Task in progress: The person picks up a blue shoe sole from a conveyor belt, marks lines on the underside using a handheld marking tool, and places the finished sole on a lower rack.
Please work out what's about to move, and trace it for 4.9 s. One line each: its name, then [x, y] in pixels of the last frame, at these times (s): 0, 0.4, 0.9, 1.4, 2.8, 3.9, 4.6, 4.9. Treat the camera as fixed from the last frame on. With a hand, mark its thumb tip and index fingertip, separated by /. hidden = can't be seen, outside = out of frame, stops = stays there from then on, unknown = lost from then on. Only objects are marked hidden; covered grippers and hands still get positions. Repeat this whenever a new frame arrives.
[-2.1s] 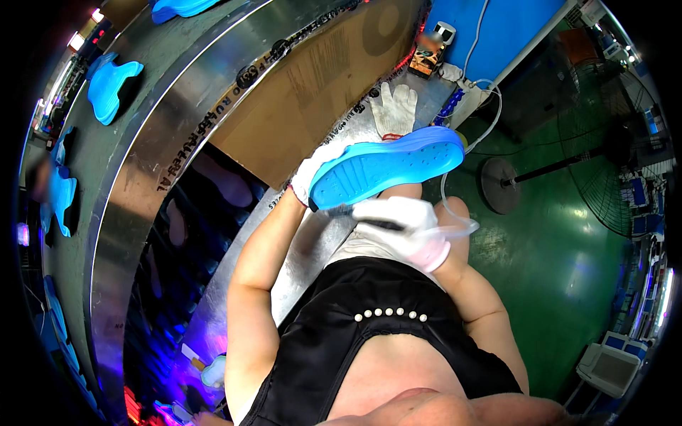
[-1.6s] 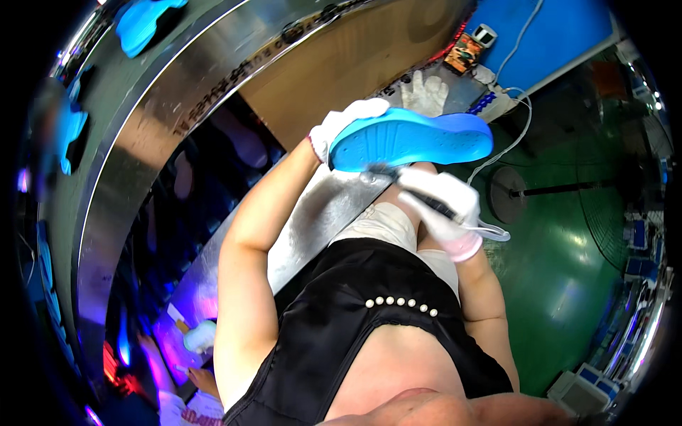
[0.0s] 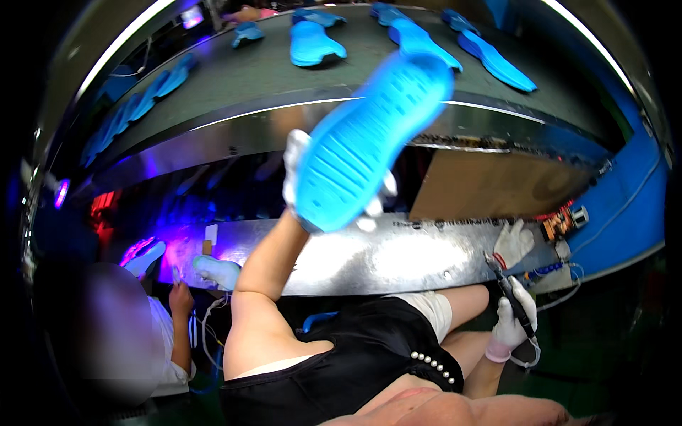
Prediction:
black brush applicator with tube: [511, 298] [491, 263] [476, 253] [475, 247] [482, 276] [480, 268] [459, 284] [464, 285]
blue shoe sole: [368, 144] [239, 66] stops
blue shoe sole: hidden [150, 94] [150, 94] [154, 89] [442, 246] [468, 222] [472, 261] [470, 257]
left hand: [302, 124]/[390, 141] [188, 88]/[203, 77] [164, 111]/[160, 99] [160, 98]/[160, 100] [427, 231]/[447, 254] [449, 207]/[483, 228] [458, 246]/[479, 238] [447, 234]/[472, 229]
right hand: [499, 300]/[512, 289] [484, 270]/[494, 256] [468, 257]/[478, 245] [468, 252]/[476, 242] [482, 275]/[481, 273] [463, 268]/[472, 261] [452, 284]/[457, 274] [456, 291]/[460, 278]

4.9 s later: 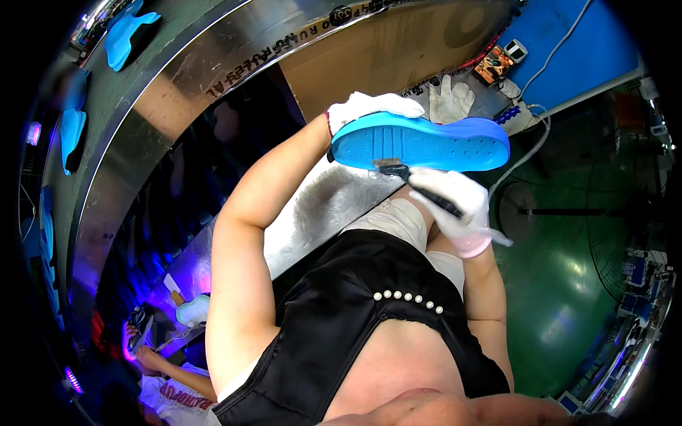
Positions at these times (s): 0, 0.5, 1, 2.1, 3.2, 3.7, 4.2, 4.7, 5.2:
black brush applicator with tube: [424, 192] [434, 185] [445, 191] [398, 154] [467, 151] [442, 162] [399, 150] [410, 156] [404, 178]
blue shoe sole: [419, 144] [411, 126] [386, 110] [75, 113] stops
blue shoe sole: hidden hidden hidden [45, 244] [312, 112] [351, 151] [380, 144] [381, 137] [368, 125]
left hand: [377, 135]/[405, 114] [370, 136]/[405, 101] [349, 125]/[381, 80] [34, 189]/[36, 184] [325, 225]/[336, 216] [315, 148]/[351, 149] [350, 141]/[382, 135] [338, 140]/[386, 133] [318, 116]/[381, 117]
right hand: [419, 202]/[416, 187] [434, 194]/[430, 182] [441, 186]/[441, 174] [392, 168]/[399, 144] [464, 153]/[467, 142] [440, 161]/[438, 155] [391, 153]/[397, 146] [387, 170]/[393, 160] [381, 192]/[384, 173]

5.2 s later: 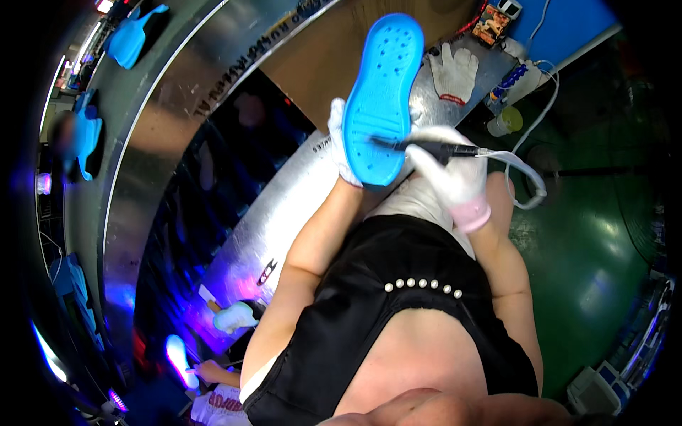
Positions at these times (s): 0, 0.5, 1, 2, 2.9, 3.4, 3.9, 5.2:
black brush applicator with tube: [426, 148] [408, 188] [424, 178] [461, 172] [379, 97] [385, 67] hidden [416, 159]
blue shoe sole: [382, 101] [413, 130] [403, 115] [230, 106] [80, 197] stops
blue shoe sole: hidden hidden hidden hidden [79, 282] [63, 280] [348, 83] [377, 125]
left hand: [329, 100]/[393, 91] [371, 103]/[394, 89] [369, 103]/[388, 75] [129, 174]/[191, 99] [99, 296]/[96, 292] [66, 275]/[61, 278] [373, 221]/[373, 216] [358, 133]/[387, 122]
right hand: [405, 165]/[405, 146] [407, 189]/[397, 174] [418, 184]/[406, 173] [434, 182]/[444, 158] [382, 107]/[375, 85] [416, 65]/[410, 46] [511, 105]/[506, 91] [409, 148]/[417, 138]

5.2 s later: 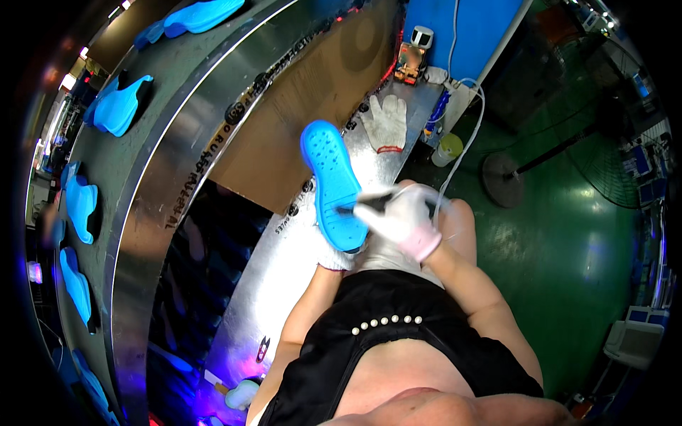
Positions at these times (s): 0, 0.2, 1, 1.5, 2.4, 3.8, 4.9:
black brush applicator with tube: [371, 213] [356, 213] [367, 247] [363, 254] [382, 239] [329, 207] [425, 199]
blue shoe sole: [335, 186] [341, 181] [334, 162] [371, 185] [337, 173] [81, 274] [81, 274]
blue shoe sole: hidden hidden hidden hidden hidden [94, 384] [327, 236]
left hand: [318, 199]/[342, 184] [327, 197]/[346, 180] [289, 179]/[343, 164] [325, 196]/[332, 171] [305, 215]/[300, 169] [114, 388]/[110, 386] [342, 274]/[338, 270]
right hand: [363, 205]/[367, 195] [355, 210]/[360, 197] [359, 248]/[357, 236] [366, 255]/[353, 245] [382, 236]/[369, 230] [346, 211]/[331, 194] [421, 201]/[420, 189]

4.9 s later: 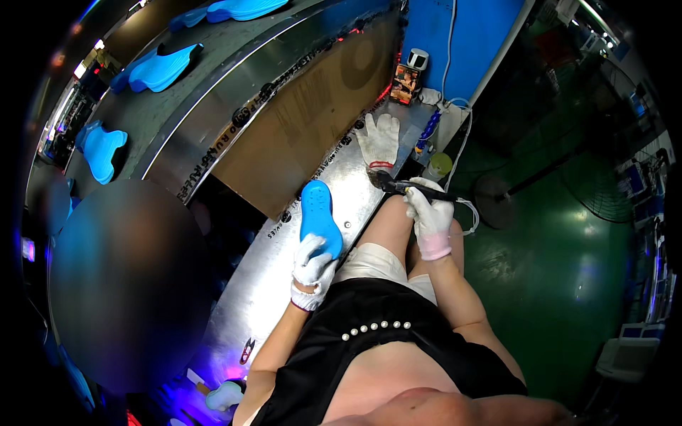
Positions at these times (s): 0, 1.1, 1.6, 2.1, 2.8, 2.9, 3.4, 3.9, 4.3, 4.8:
black brush applicator with tube: [413, 190] [346, 221] [351, 207] [352, 228] [355, 250] [352, 242] [356, 246] [364, 249] [343, 230] [305, 209]
blue shoe sole: [319, 222] [330, 194] [327, 187] [331, 182] [334, 201] [335, 194] [314, 189] [277, 189] [50, 268] [67, 276]
left hand: [331, 265]/[327, 258] [302, 204]/[328, 188] [289, 203]/[332, 182] [279, 181]/[332, 175] [308, 200]/[323, 172] [309, 197]/[320, 166] [291, 226]/[293, 167] [207, 225]/[215, 172] [65, 325]/[63, 277] [93, 394]/[84, 393]
right hand: [409, 190]/[409, 181] [341, 221]/[341, 210] [345, 220]/[344, 207] [342, 252]/[336, 238] [352, 256]/[338, 246] [353, 244]/[340, 236] [356, 243]/[344, 235] [354, 245]/[344, 239] [335, 243]/[335, 222] [308, 218]/[293, 203]

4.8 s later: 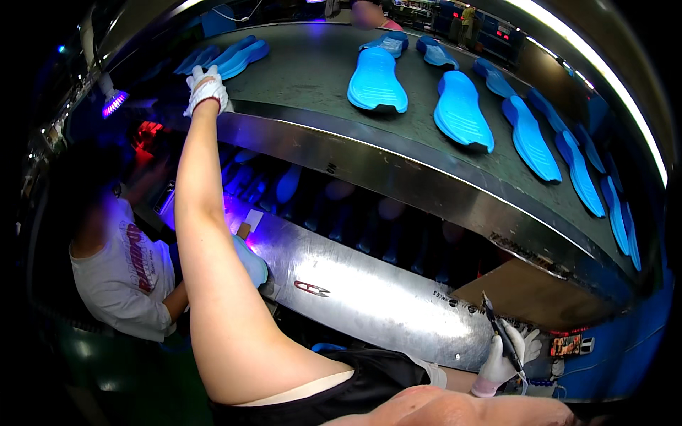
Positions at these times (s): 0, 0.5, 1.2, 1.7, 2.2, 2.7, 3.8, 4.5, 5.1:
black brush applicator with tube: [503, 338] [506, 338] [526, 377] [507, 385] [487, 366] [484, 361] [467, 383] [483, 391] [513, 378]
blue shoe sole: [241, 60] [243, 60] [499, 232] [464, 337] [471, 333] [491, 332] [494, 352] [508, 337] [446, 110]
left hand: [220, 84]/[216, 69] [226, 80]/[221, 78] [420, 326]/[437, 324] [438, 344]/[448, 340] [460, 317]/[472, 341] [477, 322]/[490, 337] [494, 324]/[508, 329] [500, 327]/[524, 319] [383, 61]/[467, 113]
right hand: [495, 341]/[507, 329] [500, 340]/[511, 329] [523, 381]/[530, 375] [510, 386]/[512, 381] [488, 361]/[488, 360] [486, 359]/[497, 356] [468, 383]/[476, 374] [484, 390]/[489, 378] [506, 381]/[518, 375]

